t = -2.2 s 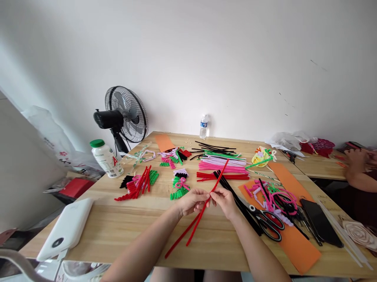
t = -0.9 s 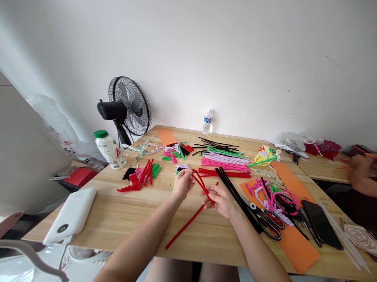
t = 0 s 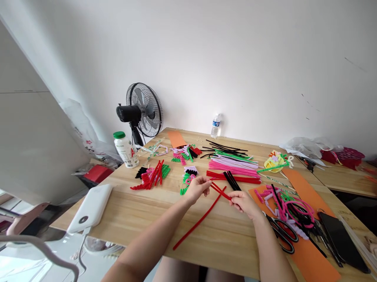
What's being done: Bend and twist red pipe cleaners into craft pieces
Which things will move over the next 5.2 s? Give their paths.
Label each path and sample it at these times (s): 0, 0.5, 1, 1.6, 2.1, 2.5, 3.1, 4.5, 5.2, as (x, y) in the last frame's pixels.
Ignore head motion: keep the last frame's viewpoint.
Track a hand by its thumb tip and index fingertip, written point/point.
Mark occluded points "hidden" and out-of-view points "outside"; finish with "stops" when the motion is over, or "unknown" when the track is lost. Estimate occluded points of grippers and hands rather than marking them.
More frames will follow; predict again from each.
red pipe cleaner: (220, 191) (227, 204) (236, 212) (225, 200) (226, 199) (230, 211) (230, 207) (227, 194) (225, 194)
left hand: (214, 181)/(209, 184) (223, 195)/(219, 198) (220, 203)/(226, 204) (218, 198)/(218, 200) (219, 198)/(217, 201) (218, 200)/(221, 203) (213, 197)/(219, 194) (220, 196)/(218, 200) (222, 200)/(218, 204)
right hand: (231, 200)/(226, 198) (219, 197)/(217, 198) (222, 202)/(224, 205) (220, 199)/(219, 202) (220, 199)/(219, 202) (222, 199)/(223, 204) (240, 194)/(223, 195) (222, 194)/(223, 201) (221, 195)/(223, 201)

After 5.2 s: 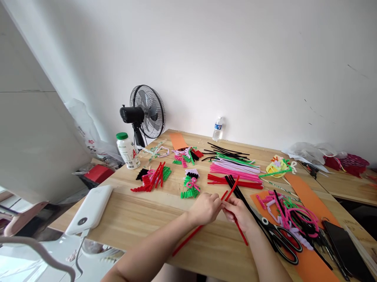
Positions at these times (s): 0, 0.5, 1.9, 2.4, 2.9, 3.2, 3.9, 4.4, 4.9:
red pipe cleaner: (227, 199) (227, 198) (231, 199) (230, 199) (230, 200) (230, 200) (234, 197) (236, 194) (230, 198)
left hand: (224, 205)/(219, 209) (224, 202)/(221, 205) (223, 205)/(222, 209) (226, 205)/(222, 208) (225, 203)/(223, 209) (226, 207)/(222, 213) (193, 201)/(230, 189) unknown

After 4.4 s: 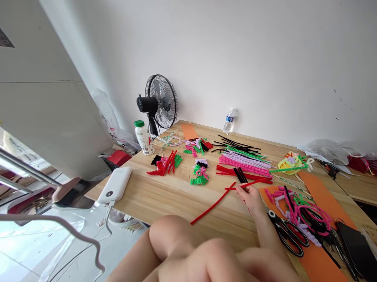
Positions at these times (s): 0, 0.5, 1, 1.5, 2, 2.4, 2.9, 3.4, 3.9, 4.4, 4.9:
red pipe cleaner: (244, 186) (238, 188) (231, 195) (229, 196) (230, 195) (230, 191) (229, 192) (228, 196) (227, 193) (227, 193) (224, 196)
right hand: (236, 186)/(237, 188) (234, 187)/(233, 191) (226, 195)/(226, 196) (227, 195)/(225, 197) (227, 196)/(225, 199) (225, 191)/(224, 195) (228, 192)/(227, 195) (227, 197)/(226, 199) (226, 192)/(225, 194) (227, 191)/(226, 192) (226, 195)/(225, 197)

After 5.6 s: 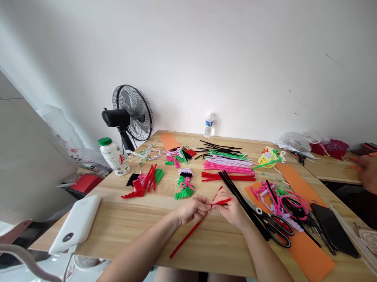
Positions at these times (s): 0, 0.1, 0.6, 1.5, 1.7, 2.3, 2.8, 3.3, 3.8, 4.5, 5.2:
left hand: (213, 207)/(209, 212) (213, 206)/(210, 208) (213, 206)/(210, 211) (214, 204)/(213, 207) (214, 207)/(210, 213) (213, 205)/(210, 212) (215, 205)/(213, 212) (214, 204)/(214, 212) (215, 206)/(212, 213) (214, 205)/(213, 209) (215, 204)/(214, 204)
right hand: (213, 204)/(212, 206) (213, 202)/(212, 204) (213, 203)/(212, 205) (213, 199)/(213, 202) (214, 204)/(214, 208) (215, 201)/(216, 206) (215, 203)/(216, 208) (215, 201)/(216, 208) (214, 202)/(216, 207) (215, 200)/(217, 206) (216, 197)/(217, 203)

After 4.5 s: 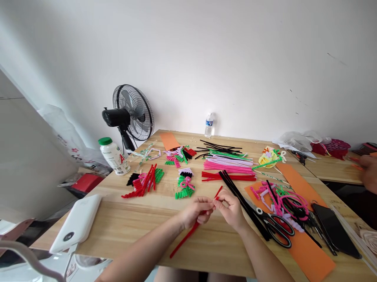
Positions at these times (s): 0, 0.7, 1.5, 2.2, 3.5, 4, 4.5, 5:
red pipe cleaner: (210, 208) (211, 202) (211, 202) (211, 203) (213, 204) (178, 166) (143, 177) (142, 181)
red pipe cleaner: (196, 226) (196, 226) (196, 226) (196, 226) (196, 226) (196, 226) (196, 226) (204, 207)
left hand: (214, 205)/(213, 209) (214, 204)/(214, 204) (214, 205)/(215, 207) (214, 206)/(213, 211) (212, 203)/(217, 211) (179, 176)/(179, 181) (143, 177)/(141, 179) (210, 198)/(208, 205)
right hand: (214, 200)/(217, 206) (216, 197)/(217, 203) (213, 199)/(214, 203) (214, 203)/(213, 206) (230, 187)/(228, 191) (220, 189)/(219, 189) (214, 206)/(207, 206) (213, 197)/(212, 200)

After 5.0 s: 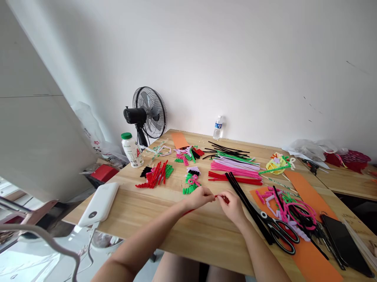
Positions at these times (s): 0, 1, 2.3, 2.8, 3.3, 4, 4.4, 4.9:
red pipe cleaner: (213, 197) (216, 196) (215, 190) (215, 183) (216, 180) stops
left hand: (216, 196)/(214, 202) (209, 180)/(207, 185) (202, 176)/(199, 180) (199, 175)/(196, 178) (201, 176)/(198, 179) (206, 186)/(205, 178) (206, 183)/(206, 174) (205, 184)/(205, 178)
right hand: (219, 196)/(218, 199) (215, 195)/(212, 200) (216, 197)/(213, 197) (221, 194)/(221, 188) (230, 188)/(229, 189) (234, 186)/(235, 189) stops

